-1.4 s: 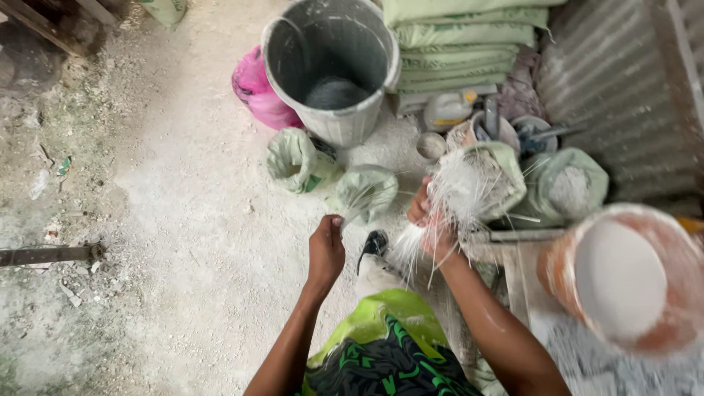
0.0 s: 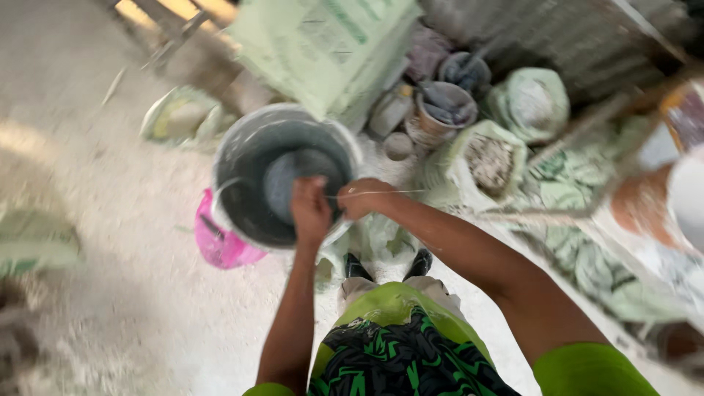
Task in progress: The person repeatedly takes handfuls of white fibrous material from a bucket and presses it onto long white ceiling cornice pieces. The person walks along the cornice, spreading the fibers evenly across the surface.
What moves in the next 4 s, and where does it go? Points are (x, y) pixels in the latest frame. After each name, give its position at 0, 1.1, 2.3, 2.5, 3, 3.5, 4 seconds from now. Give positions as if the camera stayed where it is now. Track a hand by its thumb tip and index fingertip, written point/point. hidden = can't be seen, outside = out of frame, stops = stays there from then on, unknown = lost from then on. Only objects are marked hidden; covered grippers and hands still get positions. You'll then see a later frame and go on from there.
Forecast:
small grey rectangular scoop: hidden outside outside outside (686, 194) outside (672, 213)
left hand: (318, 187)/(322, 182) (609, 340)/(592, 336) outside outside (637, 212)/(651, 196) (680, 205)/(666, 184) (636, 222)/(639, 198)
right hand: (345, 217)/(344, 215) outside outside outside outside outside outside

